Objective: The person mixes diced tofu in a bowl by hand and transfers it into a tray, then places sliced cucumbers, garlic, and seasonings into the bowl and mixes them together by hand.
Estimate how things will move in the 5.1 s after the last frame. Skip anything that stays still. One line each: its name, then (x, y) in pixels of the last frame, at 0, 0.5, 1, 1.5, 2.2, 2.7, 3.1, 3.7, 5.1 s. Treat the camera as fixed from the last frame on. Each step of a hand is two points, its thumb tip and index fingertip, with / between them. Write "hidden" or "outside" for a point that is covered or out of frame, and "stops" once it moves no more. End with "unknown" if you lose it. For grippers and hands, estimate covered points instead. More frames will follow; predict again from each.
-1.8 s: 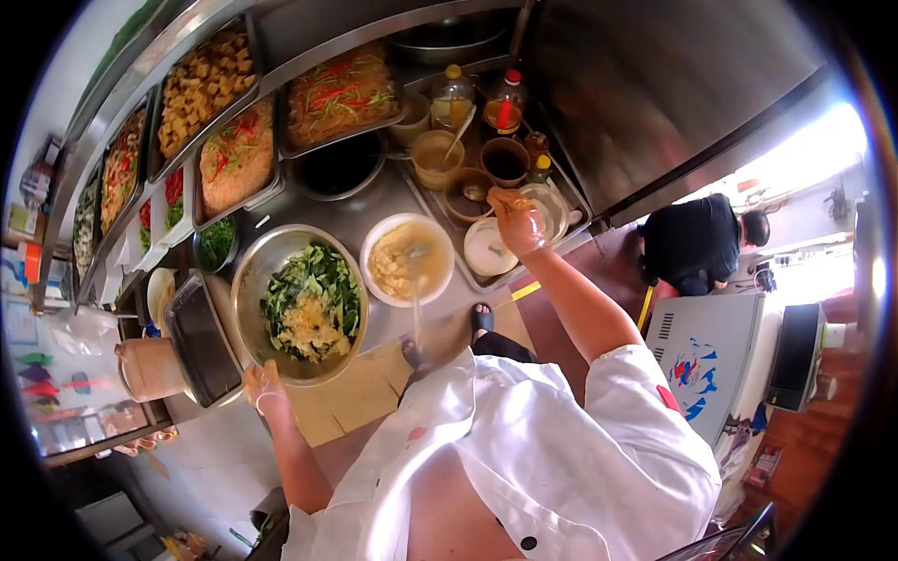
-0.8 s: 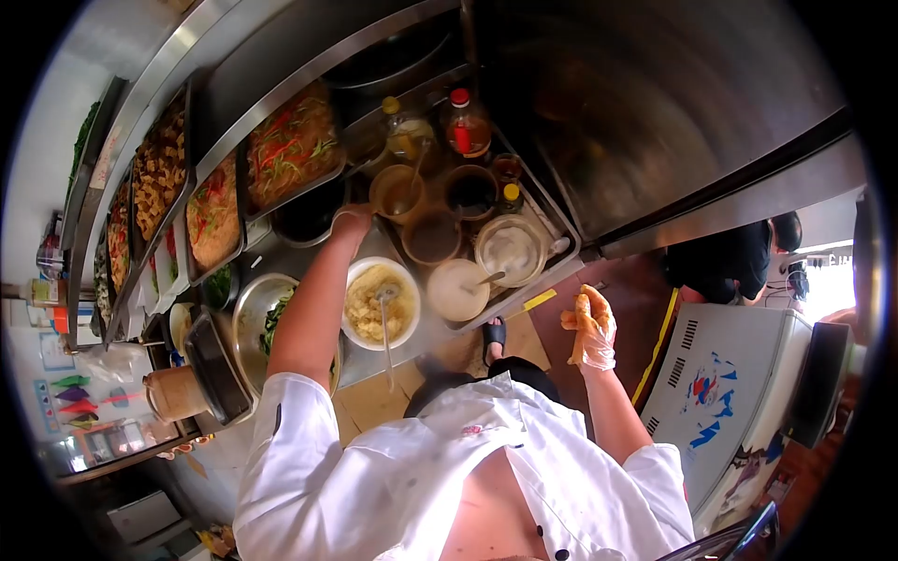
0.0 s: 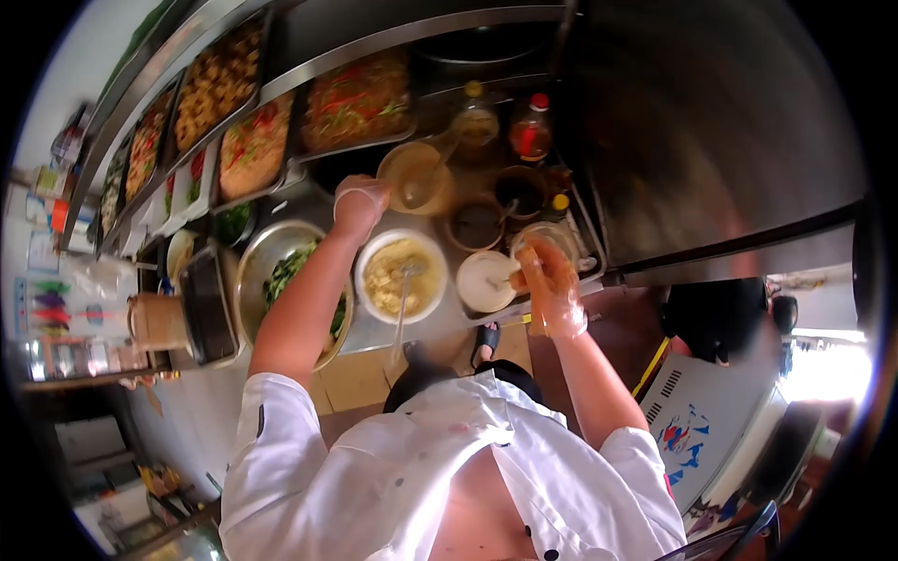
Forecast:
tan plastic seasoning cup: (414, 178) (265, 305) (232, 309) (238, 291) (228, 282) (224, 284) (225, 287) (220, 282) (231, 300)
small metal ladle: (436, 167) (268, 279) (246, 306) (262, 299) (227, 295) (272, 278) (231, 297) (261, 274) (227, 316)
left hand: (381, 192)/(382, 199) (256, 297)/(258, 302) (228, 303)/(229, 306) (236, 285)/(233, 283) (226, 275)/(223, 275) (221, 277)/(221, 279) (221, 279)/(219, 279) (216, 276)/(216, 278) (224, 294)/(223, 296)
right hand: (526, 255)/(526, 240) (278, 280)/(294, 272) (256, 316)/(258, 301) (265, 296)/(279, 294) (239, 312)/(234, 303) (276, 289)/(287, 285) (243, 318)/(239, 304) (263, 300)/(268, 289) (249, 344)/(233, 328)

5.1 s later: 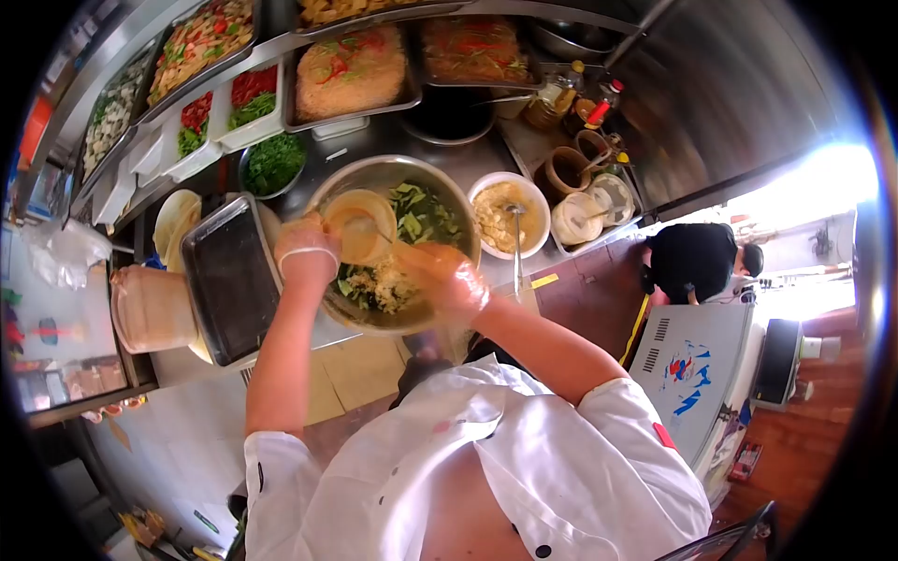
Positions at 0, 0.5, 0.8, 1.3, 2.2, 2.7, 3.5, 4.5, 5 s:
tan plastic seasoning cup: (359, 227) (448, 218) (517, 156) (516, 125) (536, 134) stops
small metal ladle: (384, 236) (468, 209) (537, 140) (546, 132) (557, 122) stops
left hand: (329, 228)/(319, 233) (409, 212)/(396, 215) (484, 152)/(475, 158) (492, 131)/(489, 135) (453, 202)/(469, 199) (365, 223)/(391, 230) (383, 248)/(388, 244) (350, 238)/(345, 248) (348, 246)/(341, 253)
right hand: (415, 275)/(398, 251) (527, 233)/(531, 213) (631, 247)/(622, 242) (633, 350)/(629, 355) (615, 264)/(604, 266) (580, 318)/(566, 314) (601, 363)/(583, 357) (409, 305)/(408, 305) (417, 266)/(411, 227)

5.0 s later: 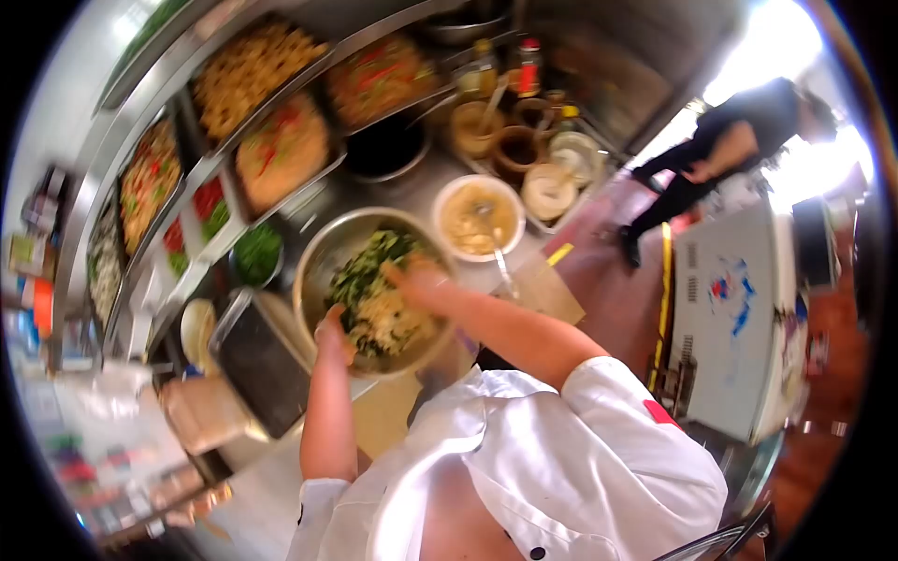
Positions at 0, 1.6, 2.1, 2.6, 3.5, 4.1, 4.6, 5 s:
left hand: (340, 305)/(340, 311) (353, 287)/(339, 292) (354, 256)/(334, 269) (365, 278)/(364, 286) (342, 280)/(340, 288) (353, 284)/(348, 279) (356, 281)/(355, 288) (341, 298)/(345, 294)
right hand: (402, 302)/(385, 269) (388, 241)/(398, 241) (384, 238)/(398, 243) (386, 272)/(394, 286) (393, 299)/(369, 274) (368, 279)/(380, 260) (365, 286)/(386, 260) (368, 313)/(359, 294)

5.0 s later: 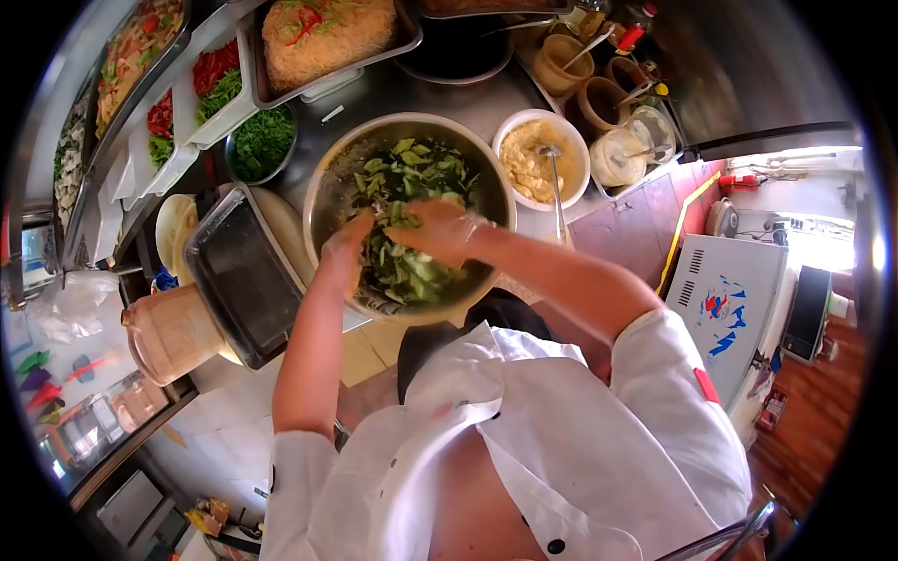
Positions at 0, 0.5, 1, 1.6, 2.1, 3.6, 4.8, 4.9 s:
left hand: (375, 219)/(371, 209) (387, 193)/(394, 209) (374, 184)/(354, 186) (403, 176)/(378, 177) (389, 211)/(385, 208) (395, 160)/(368, 164) (398, 205)/(380, 214) (383, 207)/(358, 198)
right hand: (408, 245)/(395, 216) (408, 159)/(406, 180) (418, 148)/(428, 158) (409, 174)/(427, 185) (410, 199)/(422, 200) (414, 145)/(429, 155) (442, 217)/(446, 190) (456, 224)/(433, 187)

